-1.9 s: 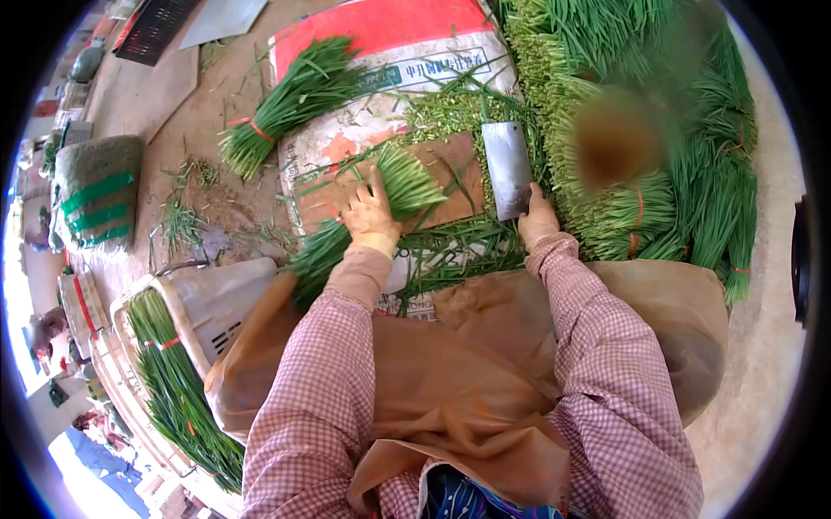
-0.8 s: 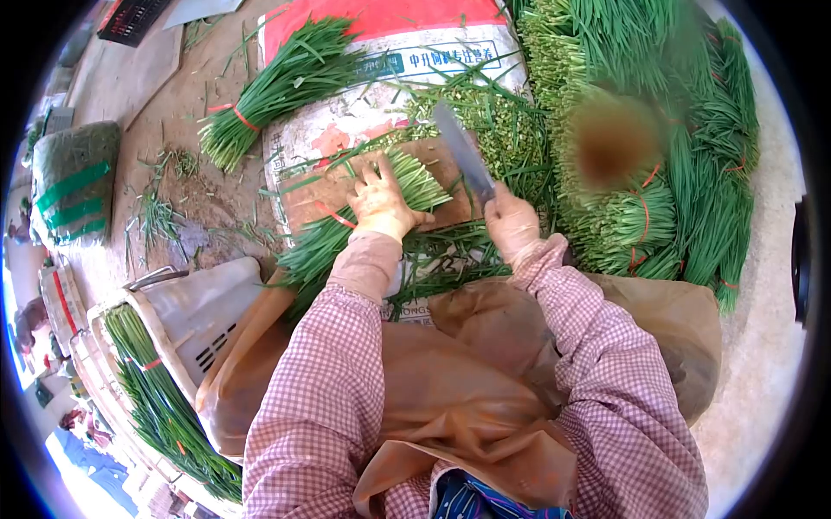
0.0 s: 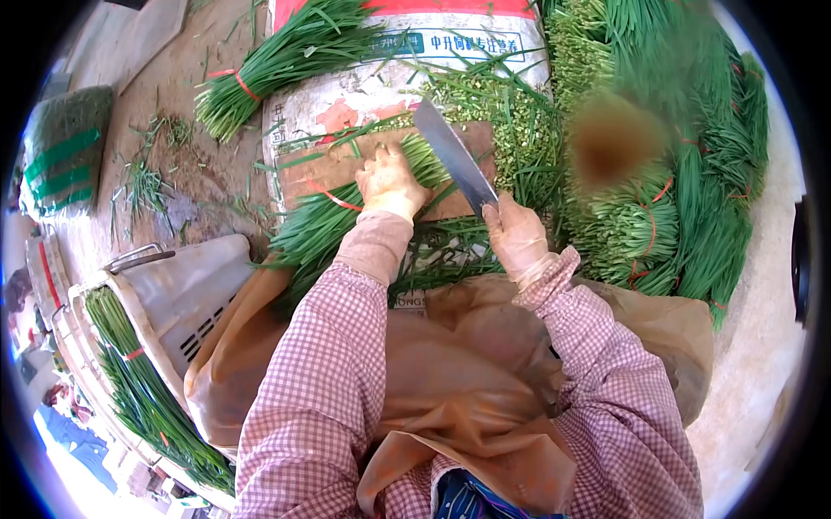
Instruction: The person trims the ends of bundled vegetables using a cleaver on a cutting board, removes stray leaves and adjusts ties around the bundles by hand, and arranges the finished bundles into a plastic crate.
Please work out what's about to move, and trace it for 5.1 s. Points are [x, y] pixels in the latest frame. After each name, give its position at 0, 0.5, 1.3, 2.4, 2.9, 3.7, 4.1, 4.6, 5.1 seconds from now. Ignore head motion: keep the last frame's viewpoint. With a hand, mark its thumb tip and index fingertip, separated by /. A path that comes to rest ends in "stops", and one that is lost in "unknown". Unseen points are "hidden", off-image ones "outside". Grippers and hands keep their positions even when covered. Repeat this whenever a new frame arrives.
steel cleaver: [456, 158] [425, 131] [508, 136] [519, 324] stops
chive bundle with red tie: [356, 208] [356, 205] [371, 195] outside outside outside outside outside [283, 517]
left hand: [428, 192]/[390, 150] [429, 188]/[394, 151] [405, 229]/[363, 151] outside outside/[208, 479] outside outside [302, 517]/outside [299, 518]/outside
right hand: [486, 208]/[497, 208] [451, 176]/[464, 179] [511, 179]/[519, 176] outside/[362, 483] outside unknown

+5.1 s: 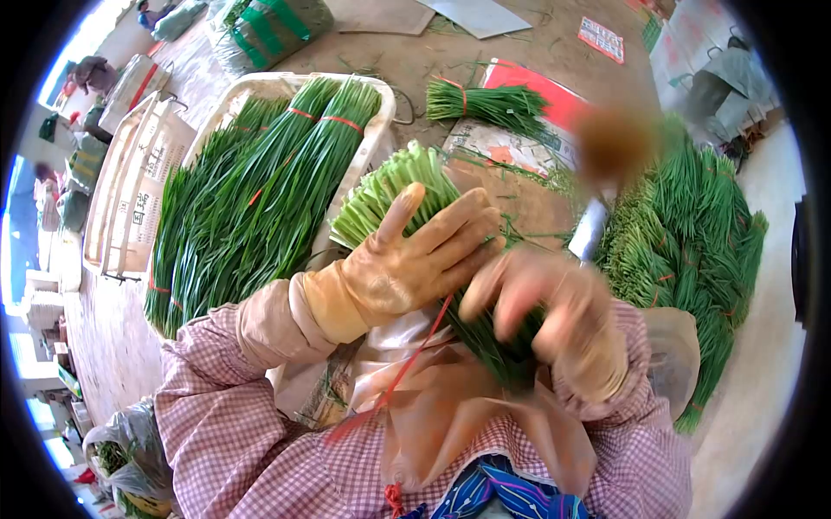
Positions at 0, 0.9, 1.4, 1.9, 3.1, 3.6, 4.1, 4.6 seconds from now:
chive bundle with red tie: [444, 253] [531, 230] [551, 233] [553, 245] [555, 241] [552, 239] [556, 251] [561, 255]
left hand: [449, 269]/[482, 243] [557, 254]/[535, 189] [579, 267]/[556, 195] [580, 273]/[556, 202] [584, 275]/[551, 202] [584, 275]/[546, 196] [584, 281]/[548, 199] [588, 290]/[550, 203]
right hand: [490, 396]/[478, 321] [589, 272]/[612, 237] [720, 195]/[725, 176] [642, 191]/[642, 180] [671, 223]/[681, 206] [597, 206]/[607, 193] [682, 180]/[670, 181] [647, 285]/[645, 287]

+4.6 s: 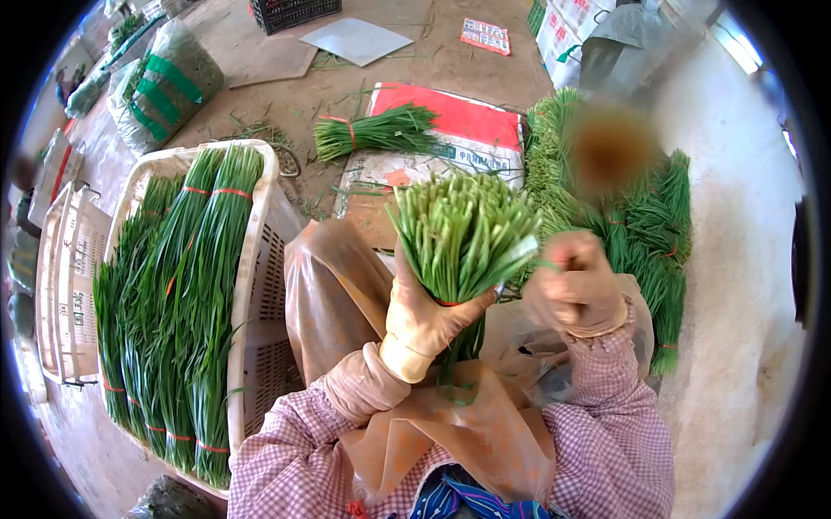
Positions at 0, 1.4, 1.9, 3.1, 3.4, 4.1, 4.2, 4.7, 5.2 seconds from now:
chive bundle with red tie: [457, 272] [346, 256] [31, 338] [129, 267] [129, 284] [139, 269] stops
left hand: [495, 298]/[435, 225] [311, 313]/[372, 223] unknown
right hand: [547, 281]/[547, 283] [410, 342]/[432, 213] [406, 312]/[386, 298] [402, 306]/[397, 298] [427, 296]/[422, 286] [483, 275]/[478, 259] [541, 253]/[538, 239] [643, 349]/[648, 349] [625, 333]/[647, 328]

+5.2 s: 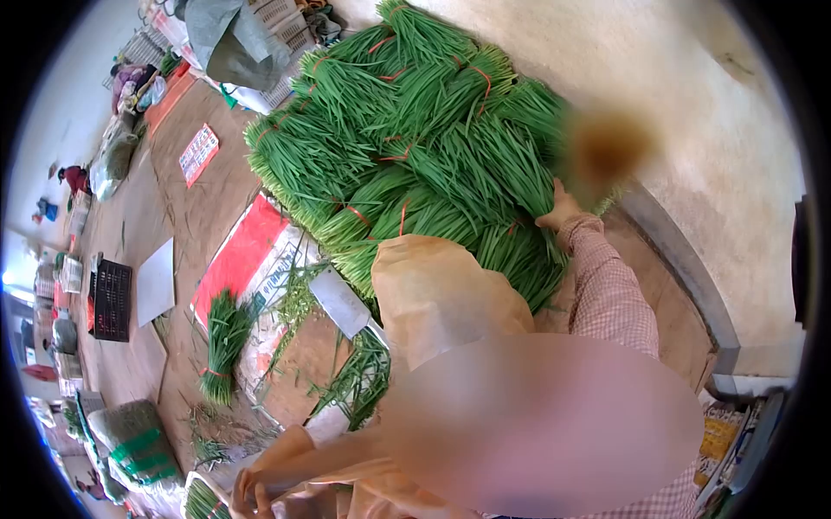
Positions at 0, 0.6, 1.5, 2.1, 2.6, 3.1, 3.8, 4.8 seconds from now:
chive bundle with red tie: [548, 149] [134, 427] outside outside outside outside outside outside
left hand: [261, 479]/[251, 467] outside/[205, 433] outside/[246, 517] outside outside outside/[236, 518] outside outside
right hand: [539, 223]/[558, 181] outside/[169, 427] [220, 480]/[221, 467] outside [214, 505]/[219, 502] outside/[240, 516] outside outside

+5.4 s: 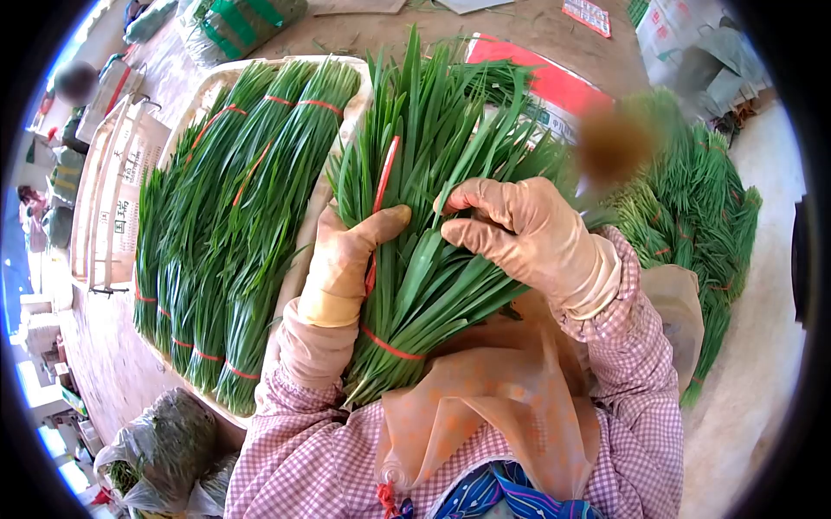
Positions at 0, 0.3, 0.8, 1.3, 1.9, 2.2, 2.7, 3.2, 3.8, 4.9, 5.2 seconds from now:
chive bundle with red tie: [422, 234] [425, 239] [434, 226] [433, 242] [450, 234] [447, 232] [441, 245] [445, 243] [445, 257] [426, 255] [421, 261]
left hand: [406, 213]/[398, 178] [407, 210]/[396, 172] [420, 213]/[417, 179] [393, 226]/[394, 190] [428, 250]/[423, 187] [415, 236]/[414, 178] [418, 245]/[415, 184] [424, 238]/[415, 183] [418, 239]/[396, 184] [396, 258]/[392, 213] [376, 249]/[366, 207]
right hand: [449, 237]/[448, 206] [460, 212]/[461, 212] [488, 240]/[491, 204] [458, 310]/[465, 275] [431, 295]/[436, 269] [430, 293]/[434, 262] [545, 153]/[531, 133] [546, 119]/[546, 111] [471, 332]/[498, 299] [505, 325]/[500, 243] [511, 335]/[501, 292]

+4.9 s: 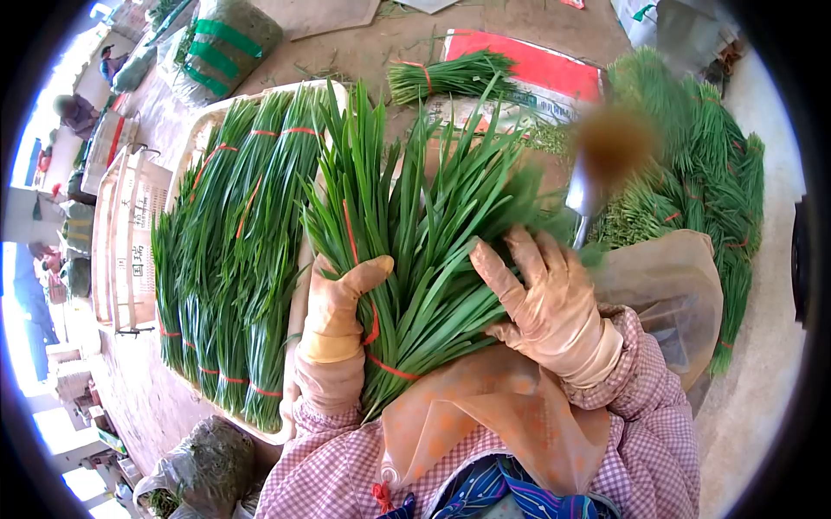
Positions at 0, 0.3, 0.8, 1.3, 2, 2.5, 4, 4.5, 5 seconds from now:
chive bundle with red tie: [409, 259] [409, 266] [438, 176] [488, 250] [468, 235] [490, 234] [483, 230] [474, 231] [476, 237]
left hand: [381, 267]/[375, 224] [365, 260]/[353, 222] [392, 265]/[378, 196] [413, 324]/[413, 189] [437, 313]/[412, 188] [475, 252]/[439, 172] [443, 215]/[428, 202] [437, 206]/[426, 191] [439, 202]/[425, 182]
right hand: [502, 318]/[475, 237] [511, 327]/[494, 285] [495, 225]/[472, 172] [510, 210]/[492, 165] [522, 287]/[519, 252] [582, 250]/[577, 231] [638, 121]/[630, 115] [563, 161]/[562, 154] [604, 256]/[592, 255]

